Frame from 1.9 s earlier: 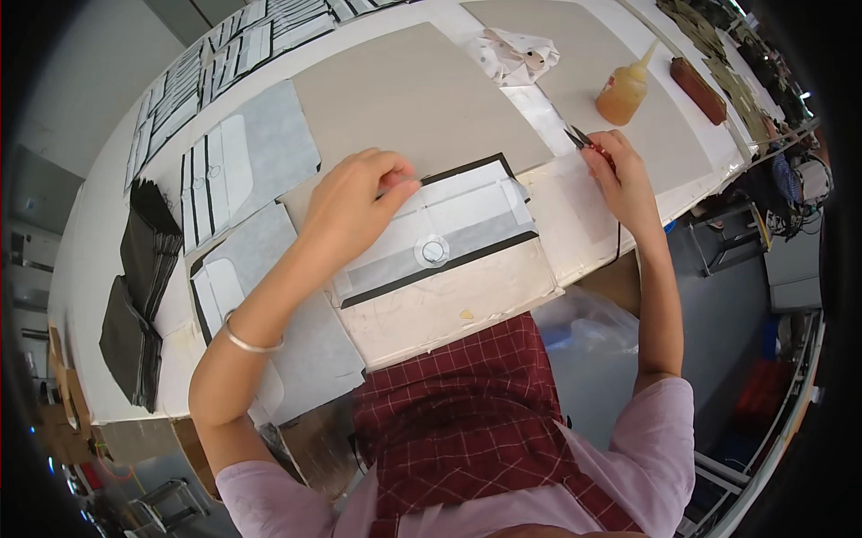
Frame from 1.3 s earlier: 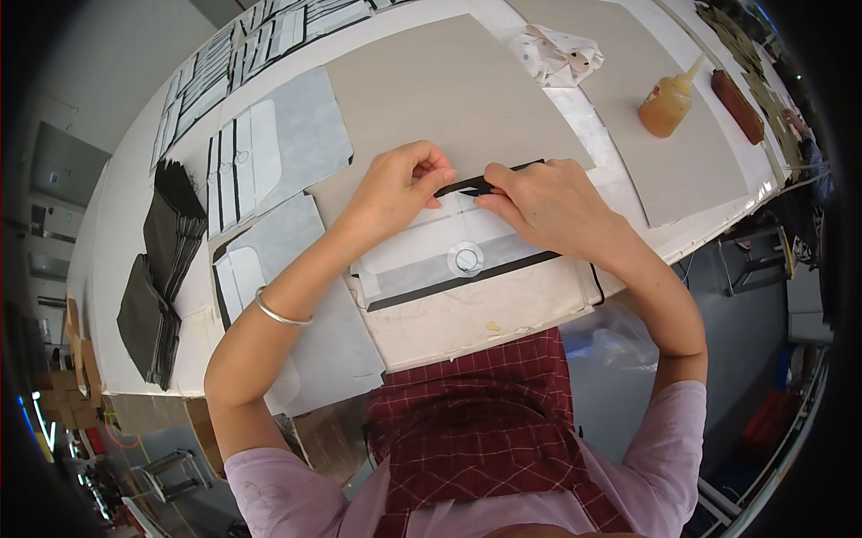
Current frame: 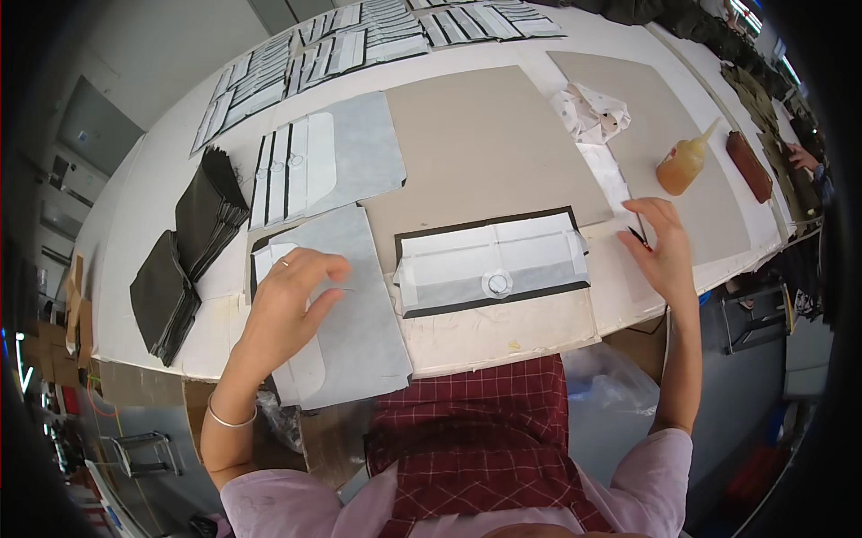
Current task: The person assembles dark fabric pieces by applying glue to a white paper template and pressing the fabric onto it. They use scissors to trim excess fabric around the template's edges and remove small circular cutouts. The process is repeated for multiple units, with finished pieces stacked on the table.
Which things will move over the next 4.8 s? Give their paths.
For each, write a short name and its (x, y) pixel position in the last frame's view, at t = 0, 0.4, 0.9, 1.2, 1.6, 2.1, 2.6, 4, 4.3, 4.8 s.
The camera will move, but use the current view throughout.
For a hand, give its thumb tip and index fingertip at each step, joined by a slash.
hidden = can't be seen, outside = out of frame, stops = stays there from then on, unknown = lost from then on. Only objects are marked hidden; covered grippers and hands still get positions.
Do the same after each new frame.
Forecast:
red-handled thread snips: (641, 238) (637, 249) (632, 262) stops
narrow white-backed dark fabric piece: (492, 262) (490, 253) (420, 139) (311, 168) (284, 191) (253, 183) (253, 183) hidden hidden hidden
left hand: (344, 295)/(346, 274) (439, 248)/(433, 209) (374, 166)/(384, 174) (289, 172)/(305, 169) (254, 191)/(273, 190) (244, 202)/(249, 179) (240, 194)/(252, 185) (260, 209)/(266, 200) (258, 212)/(262, 202) (257, 298)/(251, 303)
right hand: (624, 235)/(629, 210) (539, 245)/(552, 220) (531, 94)/(540, 39) (334, 189)/(354, 152) (286, 180)/(299, 135) (283, 186)/(268, 129) (269, 185)/(261, 145) (261, 154)/(258, 146) (360, 208)/(359, 199) (529, 273)/(526, 248)

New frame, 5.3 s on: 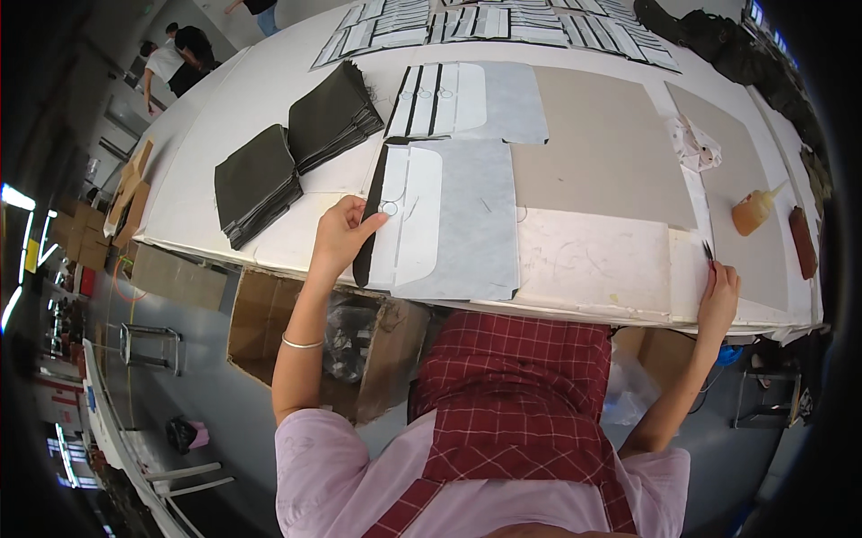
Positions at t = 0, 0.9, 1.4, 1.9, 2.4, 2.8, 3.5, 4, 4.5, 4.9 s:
red-handled thread snips: (711, 262) (713, 286) (583, 293) (549, 301) (528, 296) stops
large white-backed dark fabric panel: (442, 219) (482, 226) (548, 247) stops
left hand: (383, 216)/(368, 216) (420, 214)/(411, 214) (461, 195)/(458, 188) (489, 223)/(488, 214) (491, 228)/(490, 223) (492, 228)/(490, 223) (495, 226)/(488, 221) (488, 229)/(484, 221) (477, 251)/(482, 221) (478, 235)/(478, 229)
right hand: (714, 271)/(717, 263) (709, 261)/(708, 253) (591, 283)/(571, 250) (560, 286)/(536, 260) (536, 284)/(517, 256) (535, 286)/(518, 259) stops

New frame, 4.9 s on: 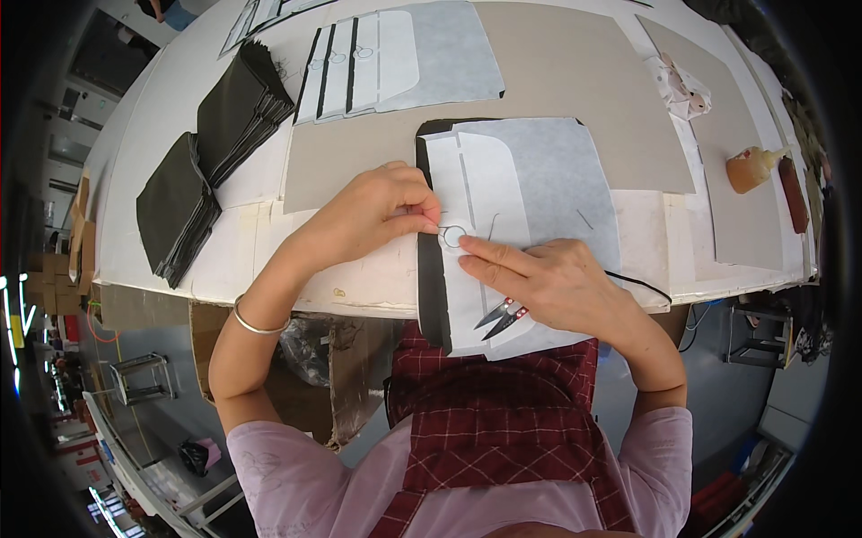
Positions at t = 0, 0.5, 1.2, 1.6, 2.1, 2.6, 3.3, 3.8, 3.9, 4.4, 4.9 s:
red-handled thread snips: (504, 315) (462, 297) (465, 242) (501, 180) (487, 199) (482, 198) (486, 197) (618, 206) (605, 209) (666, 285) (626, 226)
large white-backed dark fabric panel: (517, 231) (497, 199) (504, 213) (502, 239) (525, 240) (523, 237) (524, 238) (527, 238) (526, 238) (521, 237) (525, 231)
left hand: (428, 229)/(426, 221) (405, 224)/(405, 224) (410, 209)/(414, 206) (405, 203)/(406, 203) (438, 217)/(434, 208) (438, 215)/(434, 207) (431, 210)/(427, 202) (493, 227)/(496, 219) (492, 228)/(491, 222) (261, 356)/(253, 349) (458, 320)/(441, 355)
right hand: (506, 284)/(481, 261) (476, 272)/(473, 262) (467, 250)/(465, 233) (488, 207)/(498, 182) (479, 222)/(509, 208) (466, 216)/(511, 206) (470, 218)/(501, 210) (593, 233)/(593, 204) (583, 233)/(586, 210) (663, 288)/(642, 251) (613, 226)/(620, 202)

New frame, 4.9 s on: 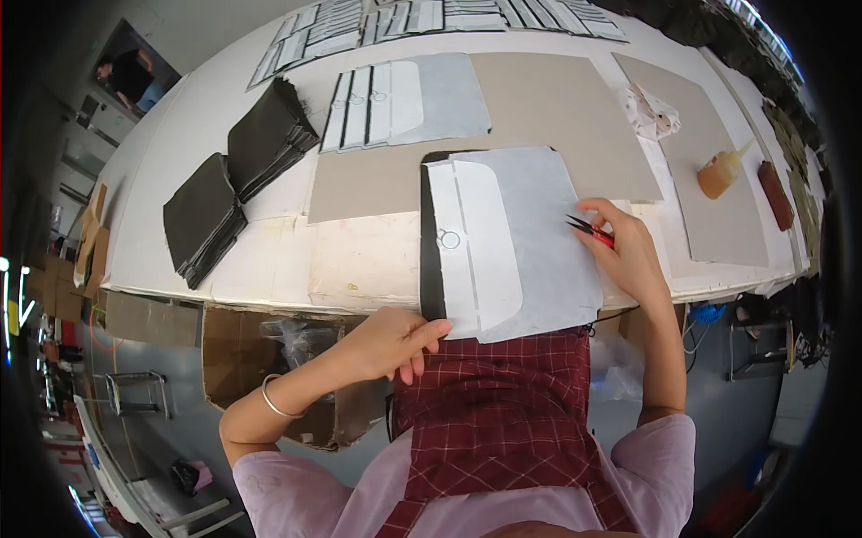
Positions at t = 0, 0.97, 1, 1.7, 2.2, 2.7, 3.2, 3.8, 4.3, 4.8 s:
red-handled thread snips: (594, 231) (634, 114) (623, 95) (508, 77) (518, 84) (627, 197) (597, 234) (580, 235) (606, 333) (557, 340)
large white-backed dark fabric panel: (508, 245) (548, 92) (528, 82) (448, 100) stops
left hand: (450, 317)/(436, 355) (517, 54)/(497, 85) (497, 51)/(468, 77) (411, 125)/(384, 135) (397, 123)/(378, 122) (534, 220)/(542, 204) (564, 224)/(557, 221) (565, 222)/(557, 221) (273, 315)/(260, 310) (517, 255)/(492, 267)
right hand: (583, 233)/(586, 212) (593, 118)/(616, 129) (579, 101)/(621, 116) (483, 101)/(503, 93) (502, 111)/(525, 102) (622, 205)/(625, 205) (595, 243)/(611, 241) (577, 241)/(591, 239) (589, 333)/(599, 279) (540, 342)/(559, 279)

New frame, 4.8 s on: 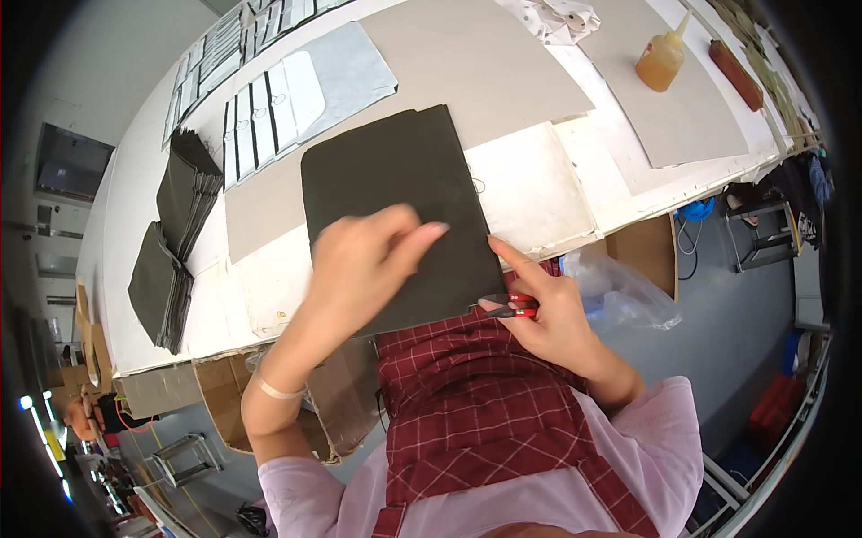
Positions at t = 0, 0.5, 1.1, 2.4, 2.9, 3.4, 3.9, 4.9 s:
red-handled thread snips: (512, 305) (482, 305) (460, 236) (629, 128) (513, 244) (441, 313) (412, 309) (409, 311)
large white-backed dark fabric panel: (400, 215) (400, 206) (398, 201) (376, 163) (425, 207) (405, 221) stops
left hand: (430, 229)/(410, 249) (459, 203)/(426, 225) (408, 187)/(392, 217) (279, 148)/(314, 172) (308, 266)/(302, 251) (363, 256)/(358, 246) (349, 249)/(345, 239) (347, 247)/(342, 240)
right hand: (494, 310)/(496, 237) (464, 313)/(480, 236) (443, 237)/(468, 233) (601, 120)/(581, 103) (517, 230)/(446, 210) (435, 284)/(402, 269) (420, 281)/(380, 263) (420, 281)/(380, 266)

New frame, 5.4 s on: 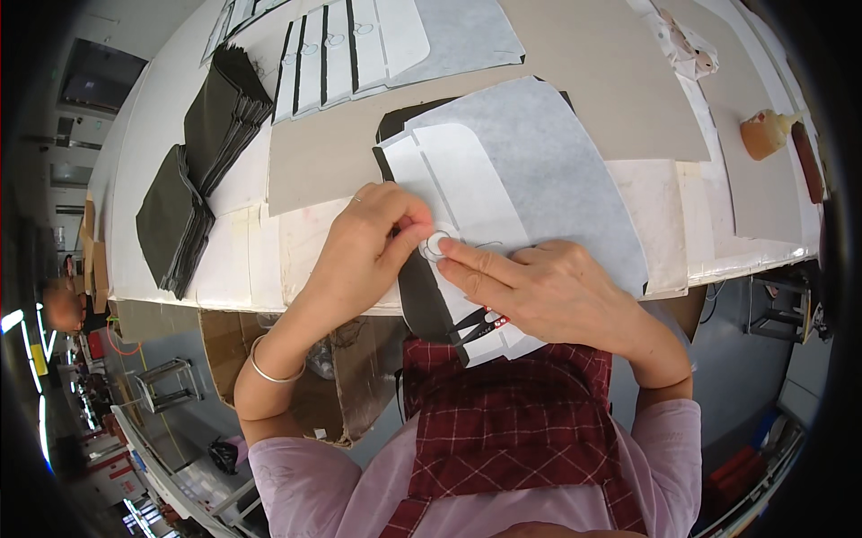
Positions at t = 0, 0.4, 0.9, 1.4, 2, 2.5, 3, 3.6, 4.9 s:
red-handled thread snips: (483, 323) (489, 315) (497, 304) (513, 277) (516, 277) (510, 277) (517, 231) (446, 194) (452, 194)
left hand: (423, 231)/(417, 224) (404, 213)/(397, 204) (416, 255)/(405, 236) (333, 195)/(324, 185) (433, 251)/(428, 250) (417, 248)/(402, 212) (407, 226)/(402, 216) (409, 221)/(399, 215) (393, 221)/(386, 210)

